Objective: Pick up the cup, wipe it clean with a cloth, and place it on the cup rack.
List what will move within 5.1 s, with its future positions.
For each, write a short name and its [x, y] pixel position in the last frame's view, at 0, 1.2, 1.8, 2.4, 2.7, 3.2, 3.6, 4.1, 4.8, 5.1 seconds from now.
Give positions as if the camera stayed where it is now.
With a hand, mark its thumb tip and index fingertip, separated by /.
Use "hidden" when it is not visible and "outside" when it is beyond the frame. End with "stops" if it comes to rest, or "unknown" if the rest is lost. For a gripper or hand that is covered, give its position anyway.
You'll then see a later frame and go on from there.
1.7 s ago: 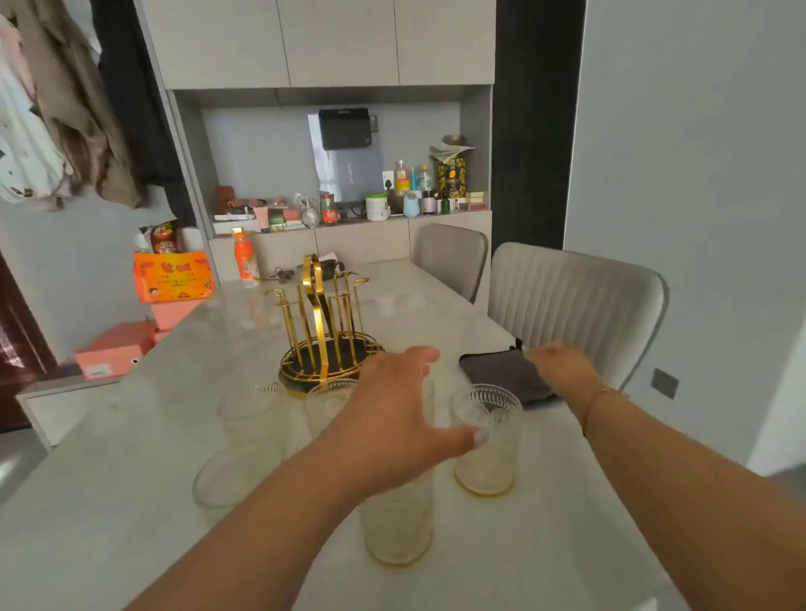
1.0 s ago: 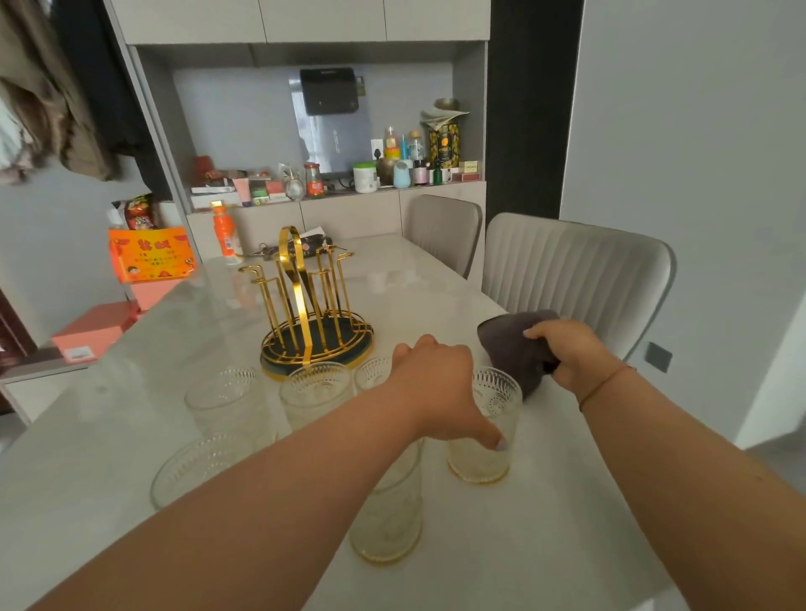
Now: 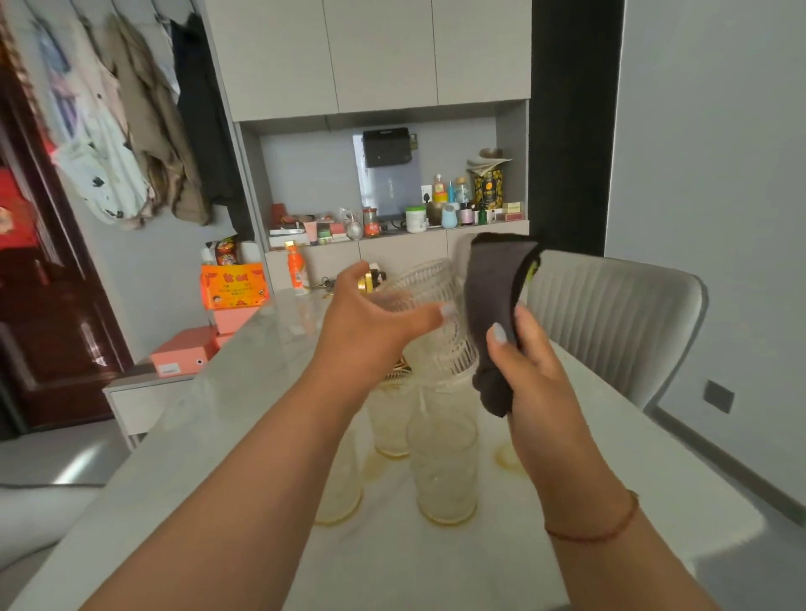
clear embossed glass cup: [432, 325] [348, 357] [314, 362] [355, 362] [352, 379] [347, 372] [329, 371] [332, 362] [362, 401] [351, 420]
dark gray and yellow cloth: [496, 309] [357, 404] [326, 397] [351, 390] [363, 396] [359, 397] [321, 394] [347, 446] [359, 338] [339, 395]
left hand: [458, 300]/[377, 256] [314, 307]/[351, 308] [305, 310]/[342, 315] [322, 306]/[344, 318] [349, 321]/[350, 309] [372, 337]/[350, 316] [331, 319]/[371, 322] [379, 360]/[348, 316] [387, 418]/[374, 361] [372, 435]/[384, 373]
right hand: [485, 319]/[487, 290] [394, 372]/[384, 327] [342, 363]/[348, 296] [385, 319]/[386, 281] [394, 314]/[357, 310] [396, 307]/[349, 312] [359, 343]/[370, 288] [389, 346]/[342, 344] [419, 271]/[407, 263] [373, 480]/[336, 399]

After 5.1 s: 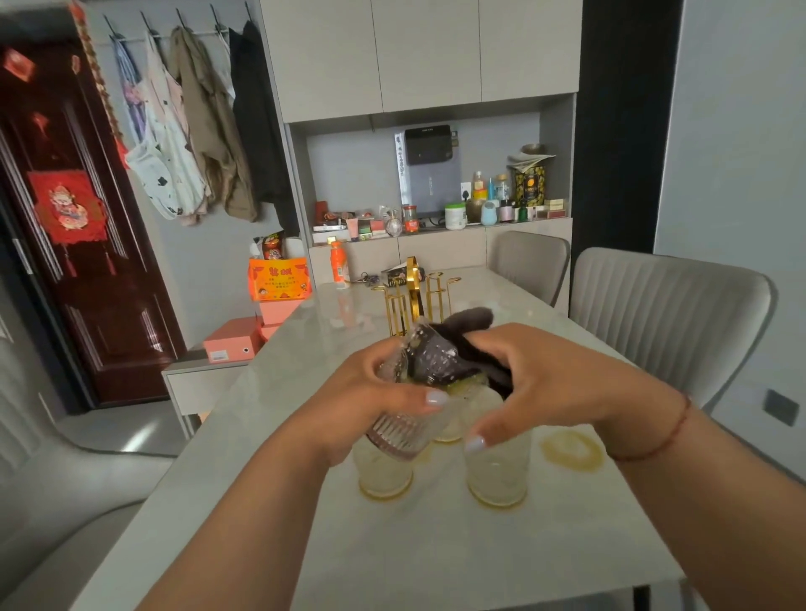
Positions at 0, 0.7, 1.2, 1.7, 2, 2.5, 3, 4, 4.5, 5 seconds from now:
clear embossed glass cup: [421, 396] [422, 370] [443, 360] [437, 349] [437, 348] [430, 342] [436, 344] [449, 324] [483, 300] [450, 297]
dark gray and yellow cloth: [453, 353] [446, 361] [440, 365] [438, 357] [447, 351] [440, 346] [446, 349] [459, 325] [502, 295] [464, 287]
left hand: [444, 408]/[447, 356] [399, 337]/[438, 382] [420, 322]/[447, 364] [398, 311]/[442, 361] [420, 335]/[428, 326] [425, 344]/[415, 304] [425, 344]/[421, 308] [441, 320]/[424, 291] [466, 338]/[453, 266] [467, 327]/[440, 270]
right hand: [449, 447]/[410, 374] [450, 391]/[441, 329] [479, 455]/[423, 385] [441, 403]/[408, 363] [446, 418]/[403, 358] [436, 411]/[408, 348] [437, 406]/[410, 352] [448, 314]/[428, 313] [501, 254]/[480, 274] [455, 245]/[459, 278]

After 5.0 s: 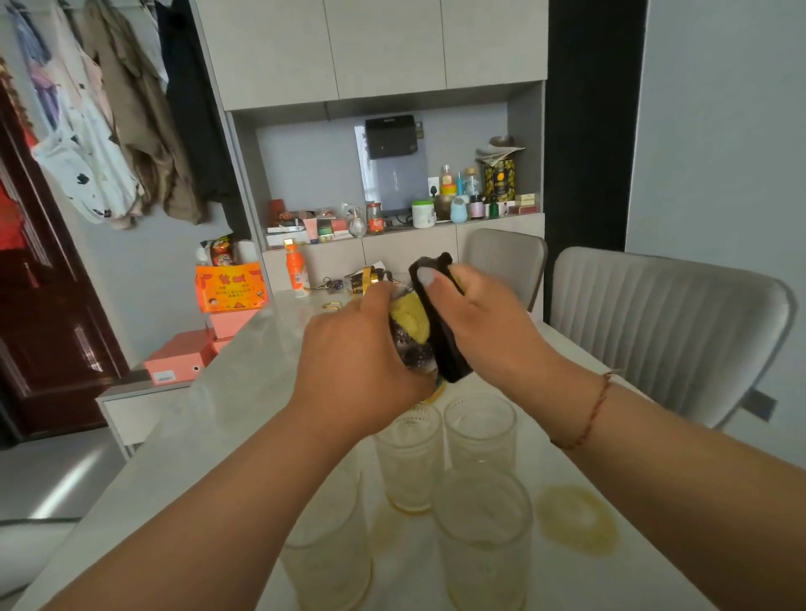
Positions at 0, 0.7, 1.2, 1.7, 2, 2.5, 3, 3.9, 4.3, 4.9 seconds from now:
clear embossed glass cup: [413, 330] [346, 336] [392, 333] [399, 356] [340, 293] [346, 280] [353, 291] [382, 331] [375, 293] [321, 299]
dark gray and yellow cloth: [431, 320] [392, 300] [423, 292] [439, 276] [459, 309] [428, 354] [441, 345] [438, 300] [431, 293] [440, 310]
left hand: [437, 371]/[399, 293] [362, 353]/[409, 341] [407, 349]/[448, 336] [407, 370]/[445, 355] [380, 298]/[366, 264] [397, 298]/[354, 266] [412, 319]/[342, 262] [407, 336]/[395, 324] [374, 282]/[351, 280] [337, 270]/[299, 257]
right hand: [415, 263]/[423, 307] [378, 228]/[374, 268] [420, 226]/[413, 266] [435, 206]/[432, 245] [488, 257]/[467, 261] [458, 297]/[413, 300] [457, 291]/[413, 297] [417, 278]/[415, 267] [431, 256]/[427, 261] [452, 271]/[447, 277]

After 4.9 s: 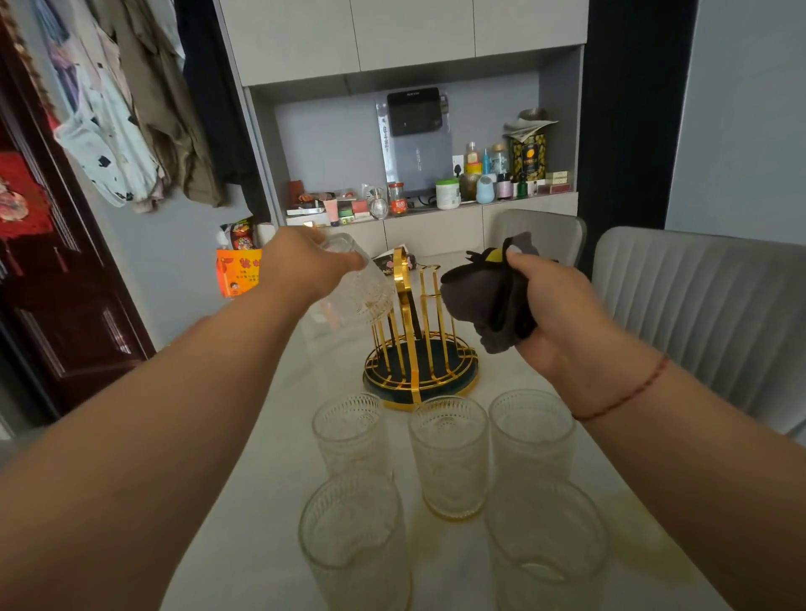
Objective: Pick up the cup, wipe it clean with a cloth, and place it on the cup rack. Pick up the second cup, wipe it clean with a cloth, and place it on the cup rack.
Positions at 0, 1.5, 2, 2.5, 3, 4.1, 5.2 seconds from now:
clear embossed glass cup: [353, 282] [373, 345] stops
clear embossed glass cup: [356, 547] [356, 547] [356, 547] [362, 550] [334, 489] [372, 506] [363, 514]
dark gray and yellow cloth: [489, 295] [486, 326] [489, 370] [482, 431] [413, 485] [452, 450] [440, 470]
left hand: [369, 250]/[326, 236] [397, 362]/[349, 326] [366, 465]/[332, 392] [411, 570]/[328, 476] [355, 424]/[341, 421] [398, 450]/[385, 403] [378, 462]/[377, 406]
right hand: [504, 250]/[498, 258] [503, 270]/[481, 276] [513, 309]/[486, 314] [513, 374]/[484, 368] [376, 511]/[353, 495] [436, 422]/[393, 411] [435, 446]/[379, 401]

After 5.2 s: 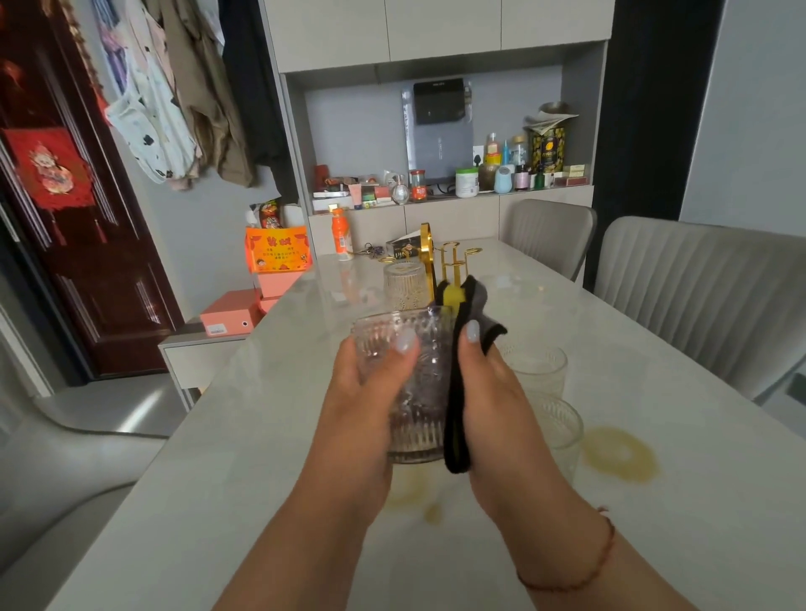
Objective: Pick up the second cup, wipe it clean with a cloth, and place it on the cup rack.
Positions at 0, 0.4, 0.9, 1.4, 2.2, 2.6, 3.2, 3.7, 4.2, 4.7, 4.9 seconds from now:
clear embossed glass cup: [408, 384] [417, 376] [352, 356] [380, 408] [409, 421] [434, 394] [442, 383] [437, 385] [437, 393] [435, 385] [439, 381]
dark gray and yellow cloth: [463, 353] [475, 356] [459, 366] [402, 333] [412, 425] [432, 407] [453, 384] [448, 390] [433, 401] [430, 389] [444, 386]
left hand: [427, 332]/[419, 317] [381, 327]/[409, 339] [362, 343]/[389, 311] [400, 425]/[412, 364] [433, 443]/[478, 390] [412, 318]/[463, 369] [436, 390]/[420, 335] [432, 393]/[425, 347] [429, 377]/[428, 358] [419, 348]/[427, 350] [423, 367]/[419, 335]
right hand: [463, 324]/[419, 315] [476, 327]/[445, 316] [461, 311]/[458, 305] [411, 413]/[428, 377] [468, 505]/[402, 428] [455, 453]/[408, 416] [469, 470]/[395, 379] [480, 498]/[387, 381] [471, 526]/[391, 421] [469, 532]/[383, 406] [473, 403]/[398, 387]

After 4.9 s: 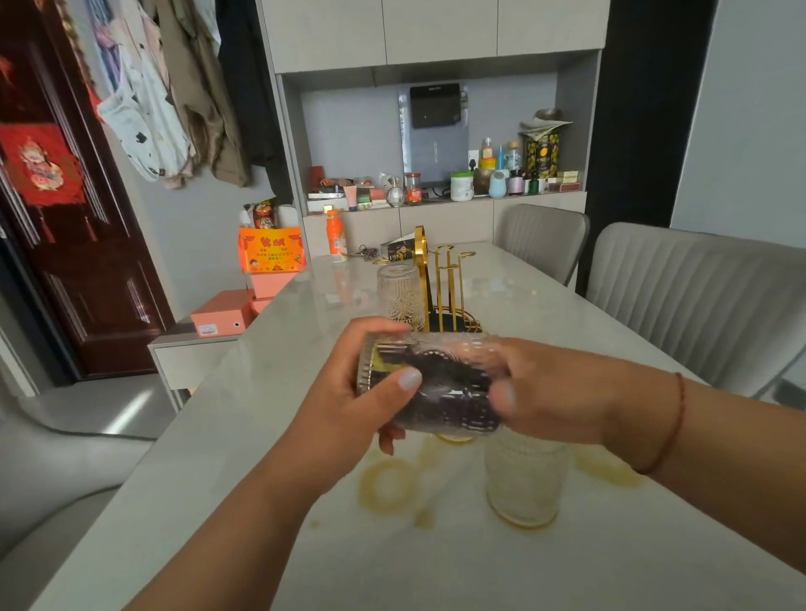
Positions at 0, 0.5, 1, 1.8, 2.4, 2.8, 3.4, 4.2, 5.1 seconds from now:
clear embossed glass cup: [431, 384] [454, 395] [427, 376] [436, 381] [443, 354] [453, 375] [448, 383] [404, 379] [355, 333]
dark gray and yellow cloth: [435, 391] [458, 398] [485, 365] [453, 349] [450, 320] [442, 335] [443, 333] [428, 320] [454, 327]
left hand: [414, 371]/[411, 338] [463, 452]/[449, 333] [429, 432]/[403, 336] [467, 432]/[471, 382] [465, 386]/[481, 355] [504, 391]/[493, 358] [503, 398]/[488, 354] [380, 349]/[453, 327] [361, 316]/[375, 298]
right hand: [464, 408]/[389, 391] [450, 419]/[415, 392] [505, 313]/[465, 351] [451, 309]/[471, 344] [404, 269]/[447, 301] [394, 297]/[449, 323] [398, 304]/[457, 325] [455, 317]/[434, 305] [461, 312]/[446, 295]

